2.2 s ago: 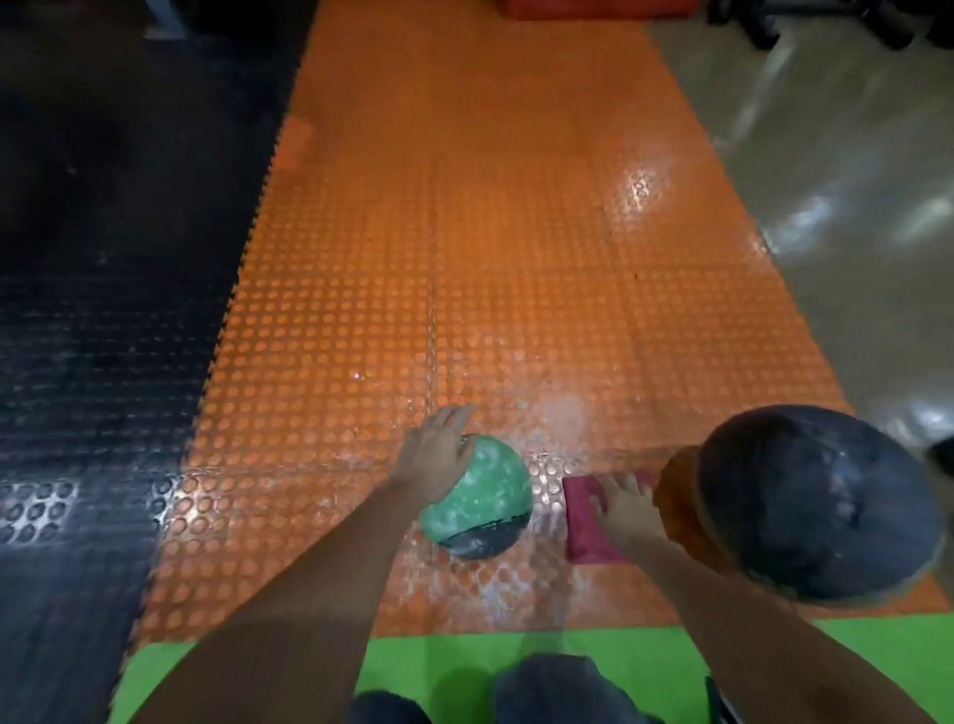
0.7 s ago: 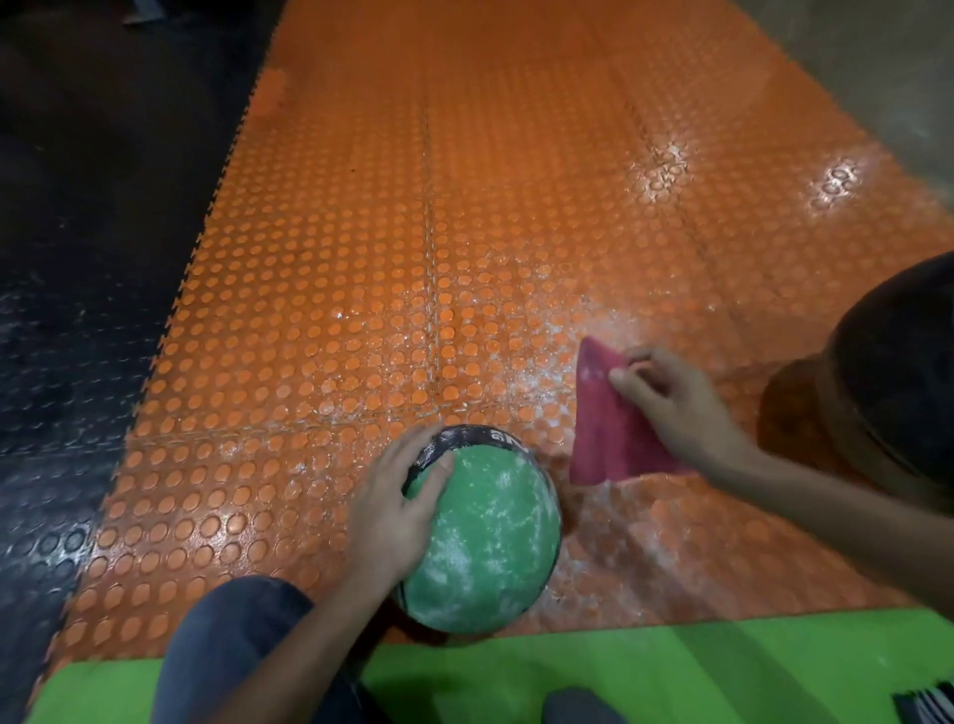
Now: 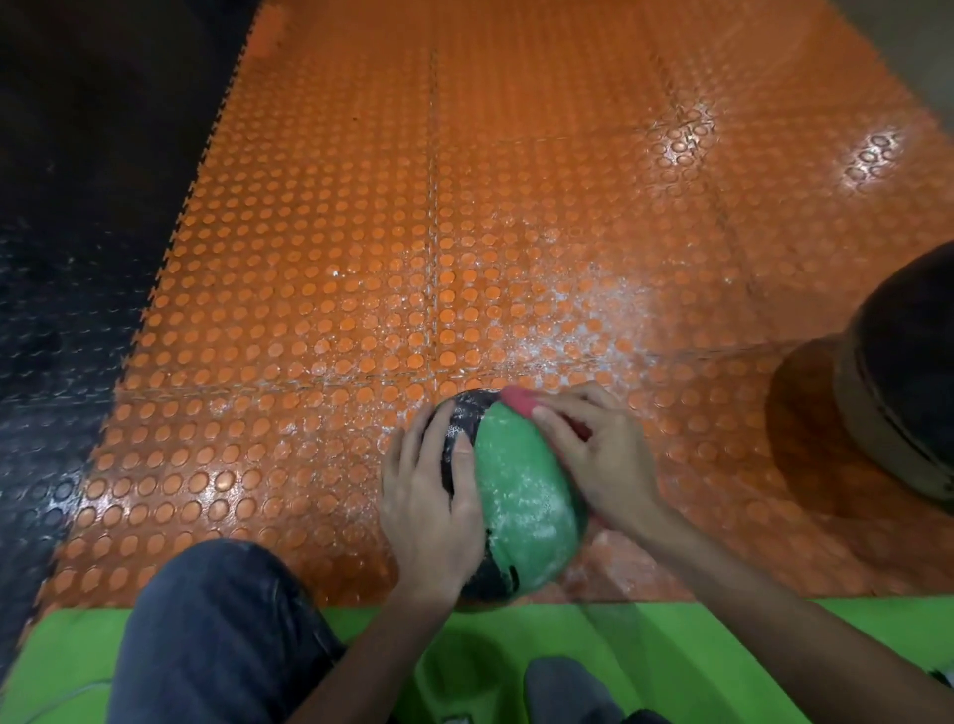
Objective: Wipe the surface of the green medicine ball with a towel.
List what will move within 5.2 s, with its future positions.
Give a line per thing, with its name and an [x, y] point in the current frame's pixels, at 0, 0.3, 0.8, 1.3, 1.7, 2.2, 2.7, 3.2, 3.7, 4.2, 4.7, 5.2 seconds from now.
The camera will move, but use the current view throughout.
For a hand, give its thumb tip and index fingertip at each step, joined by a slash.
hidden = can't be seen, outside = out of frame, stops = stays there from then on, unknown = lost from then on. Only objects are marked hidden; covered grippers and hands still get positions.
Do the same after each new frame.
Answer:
green and black medicine ball: [499, 496] [495, 502] [493, 479] [497, 480] [498, 484] [494, 493] [489, 489] [471, 491] [481, 477] [490, 460] stops
pink-red towel: [525, 402] [507, 427] [496, 394] [546, 396] [536, 396] [594, 463] [592, 478] [507, 415] [473, 417] [474, 405] [538, 440] [537, 453]
left hand: [462, 438]/[449, 391] [452, 455]/[446, 406] [439, 407]/[442, 371] [444, 413]/[447, 373] [447, 412]/[452, 374] [446, 423]/[456, 384] [427, 418]/[443, 380] [397, 428]/[419, 393] [423, 405]/[430, 371] [436, 380]/[448, 351] [446, 373]/[458, 347] [437, 369]/[455, 345]
right hand: [534, 408]/[529, 387] [508, 437]/[505, 407] [500, 391]/[492, 374] [520, 378]/[512, 364] [518, 385]/[510, 369] [543, 384]/[533, 378] [551, 404]/[540, 396] [503, 420]/[501, 402] [473, 423]/[462, 398] [475, 414]/[462, 400] [487, 377]/[474, 370] [488, 390]/[466, 378]

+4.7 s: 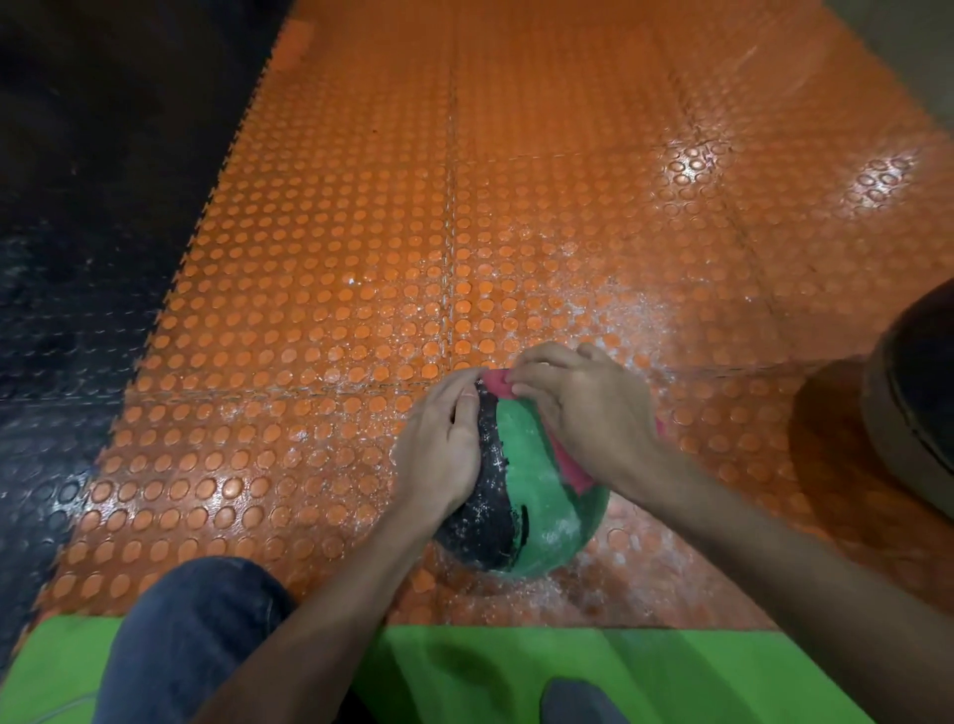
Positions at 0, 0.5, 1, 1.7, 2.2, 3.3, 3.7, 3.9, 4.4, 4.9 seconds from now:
green and black medicine ball: [516, 475] [511, 472] [509, 484] [506, 484] [502, 488] [474, 499] [474, 497] [472, 491] [480, 491] [492, 484]
pink-red towel: [563, 454] [562, 467] [579, 474] [586, 511] [597, 508] [479, 425] [486, 434] [571, 504] [584, 513] [590, 490]
left hand: [467, 382]/[479, 356] [458, 378]/[475, 354] [452, 391]/[471, 367] [452, 404]/[465, 373] [477, 380]/[460, 362] [415, 410]/[422, 387] [411, 405]/[421, 387] [404, 406]/[416, 387] [397, 414]/[401, 391] [437, 422]/[419, 385]
right hand: [511, 387]/[497, 380] [512, 401]/[489, 387] [536, 391]/[518, 382] [546, 443]/[533, 429] [581, 420]/[571, 403] [482, 432]/[466, 421] [490, 442]/[477, 418] [546, 418]/[539, 398] [566, 433]/[559, 413] [569, 395]/[560, 377]

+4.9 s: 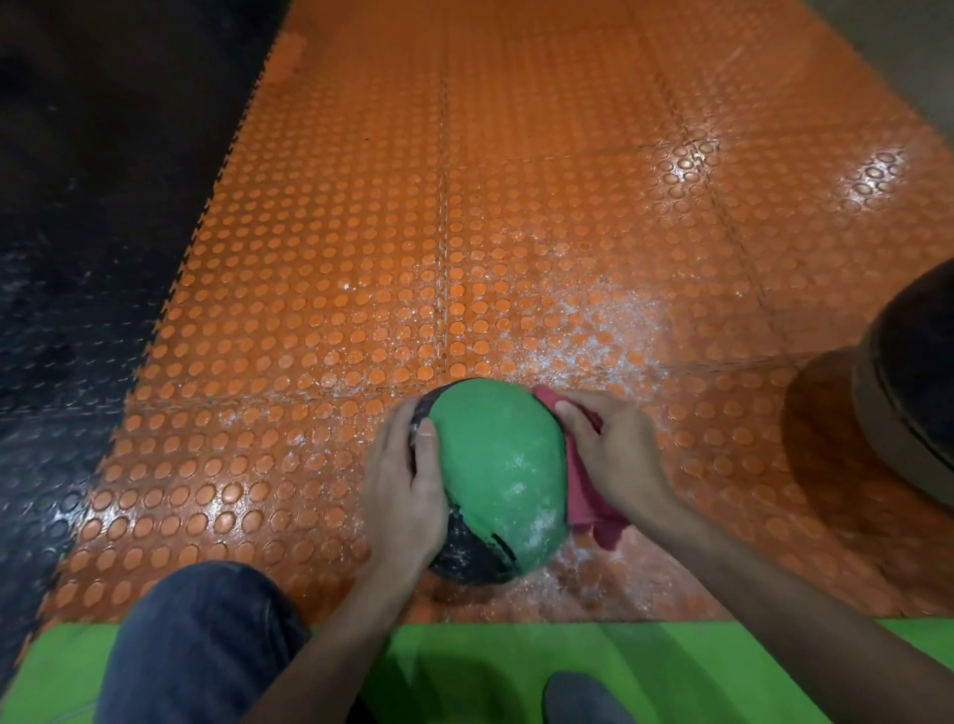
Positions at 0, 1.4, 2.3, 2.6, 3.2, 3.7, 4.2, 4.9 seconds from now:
green and black medicine ball: [486, 481] [481, 466] [489, 486] [504, 486] [495, 490] [497, 487] [496, 485] [503, 476]
pink-red towel: [583, 485] [546, 490] [546, 515] [579, 476] [458, 429] [468, 406] [464, 416] [575, 452]
left hand: [429, 421]/[412, 386] [420, 403]/[414, 374] [447, 420]/[453, 382] [465, 416]/[469, 379] [445, 420]/[457, 383] [441, 419]/[453, 382] [441, 413]/[459, 378] [446, 396]/[467, 367]
right hand: [560, 392]/[551, 374] [512, 403]/[495, 388] [490, 432]/[477, 428] [532, 383]/[515, 377] [455, 446]/[454, 436] [474, 397]/[463, 389] [468, 416]/[461, 415] [521, 372]/[514, 356]

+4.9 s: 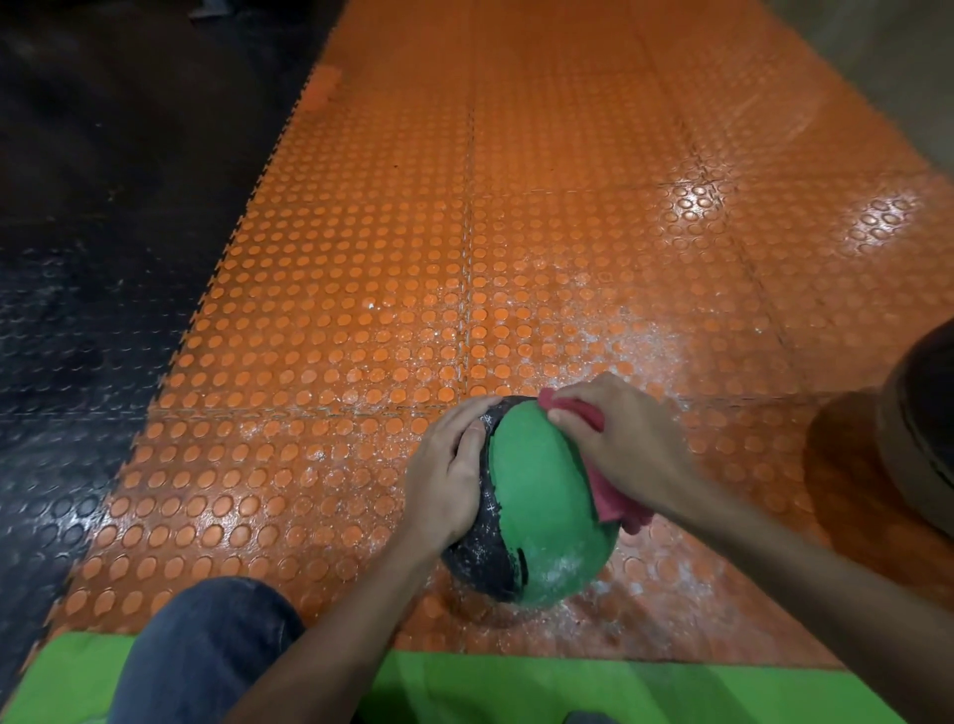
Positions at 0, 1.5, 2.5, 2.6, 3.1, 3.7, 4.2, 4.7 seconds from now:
green and black medicine ball: [529, 502] [456, 472] [485, 453] [488, 451] [493, 461] [483, 458] [471, 439] [517, 438]
pink-red towel: [604, 481] [628, 479] [497, 451] [501, 424] [561, 500] [567, 463] [557, 454] [637, 414]
left hand: [476, 419]/[495, 391] [435, 388]/[455, 371] [462, 345]/[472, 336] [472, 345]/[481, 334] [489, 361]/[498, 344] [460, 359]/[467, 342] [417, 357]/[412, 365] [501, 340]/[488, 310]
right hand: [552, 399]/[543, 382] [592, 409]/[578, 404] [492, 473]/[480, 456] [503, 437]/[494, 423] [514, 413]/[504, 408] [540, 358]/[532, 363] [521, 368]/[508, 363] [607, 327]/[599, 317]

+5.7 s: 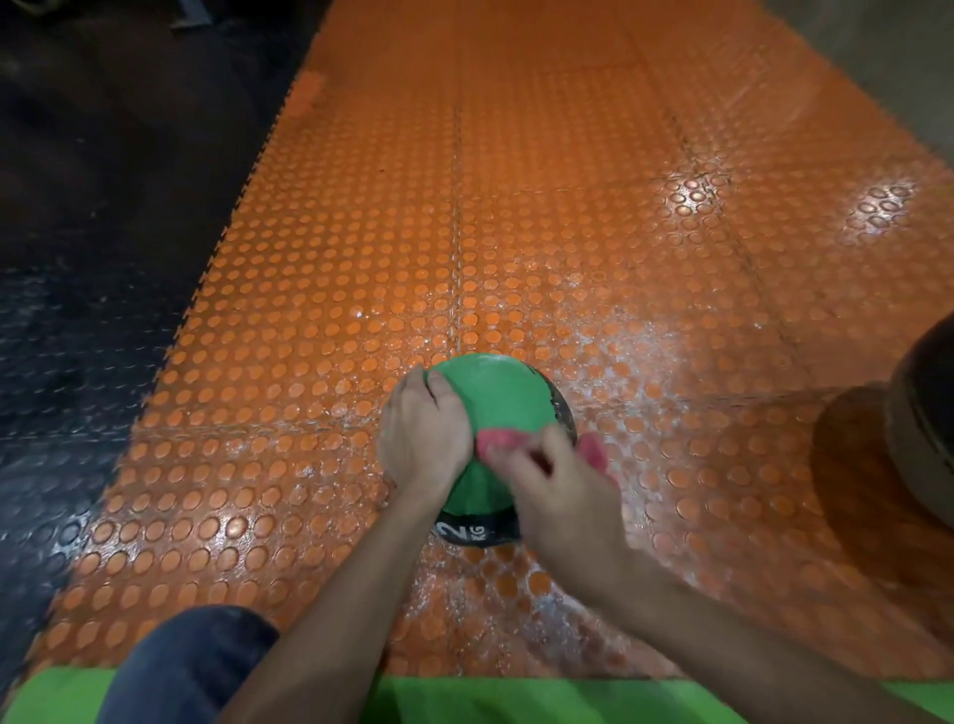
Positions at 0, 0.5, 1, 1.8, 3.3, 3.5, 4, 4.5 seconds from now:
green and black medicine ball: [492, 448] [485, 446] [483, 448] [560, 463] [534, 439] [542, 423] [543, 422] [527, 441]
pink-red towel: [507, 443] [518, 444] [533, 411] [545, 425] [619, 509] [610, 437] [536, 384] [585, 469]
left hand: [431, 367]/[414, 355] [416, 369]/[427, 384] [419, 374]/[406, 367] [497, 385]/[487, 361] [490, 340]/[484, 358] [492, 330]/[493, 366] [496, 332]/[513, 364] [474, 358]/[470, 348]
right hand: [478, 463]/[491, 441] [487, 473]/[506, 459] [522, 415]/[517, 406] [552, 434]/[534, 423] [562, 427]/[551, 423] [558, 345]/[547, 340] [549, 399]/[526, 392] [527, 368]/[531, 359]

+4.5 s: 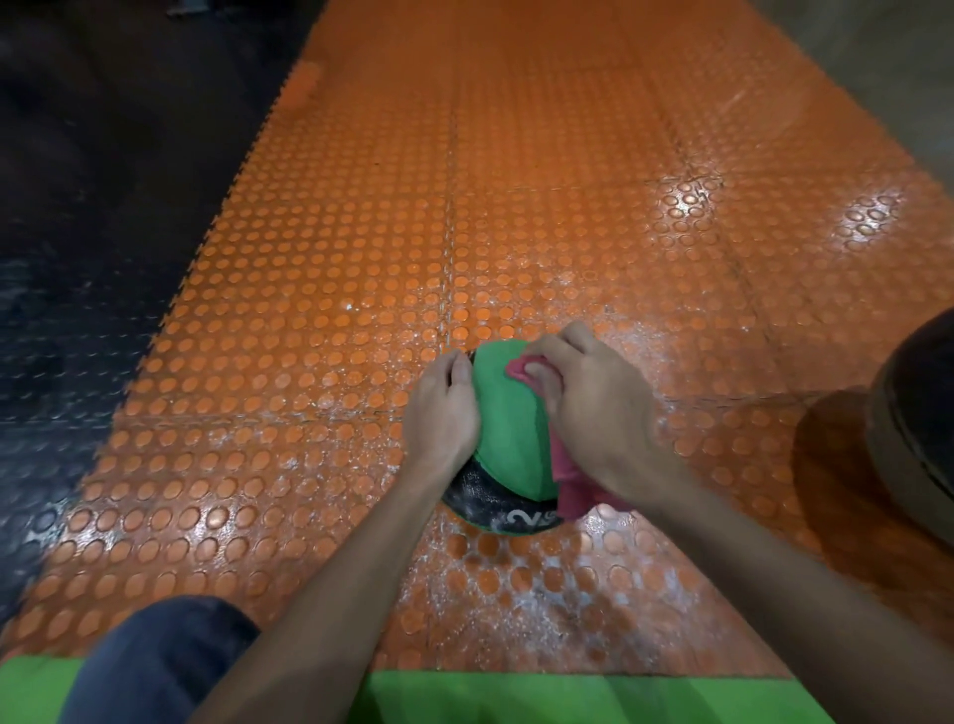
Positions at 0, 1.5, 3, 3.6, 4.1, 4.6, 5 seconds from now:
green and black medicine ball: [513, 436] [543, 484] [548, 484] [543, 483] [531, 484] [549, 486] [545, 490]
pink-red towel: [568, 463] [554, 428] [643, 488] [556, 413] [529, 419] [532, 398] [608, 524]
left hand: [461, 351]/[458, 342] [490, 392]/[483, 369] [491, 388]/[491, 365] [490, 384]/[490, 363] [478, 389]/[482, 366] [500, 386]/[501, 371] [501, 391]/[497, 373]
right hand: [512, 361]/[517, 353] [561, 434]/[542, 422] [611, 386]/[595, 383] [560, 416]/[544, 408] [533, 426]/[522, 418] [531, 380]/[524, 375] [537, 417]/[526, 402]

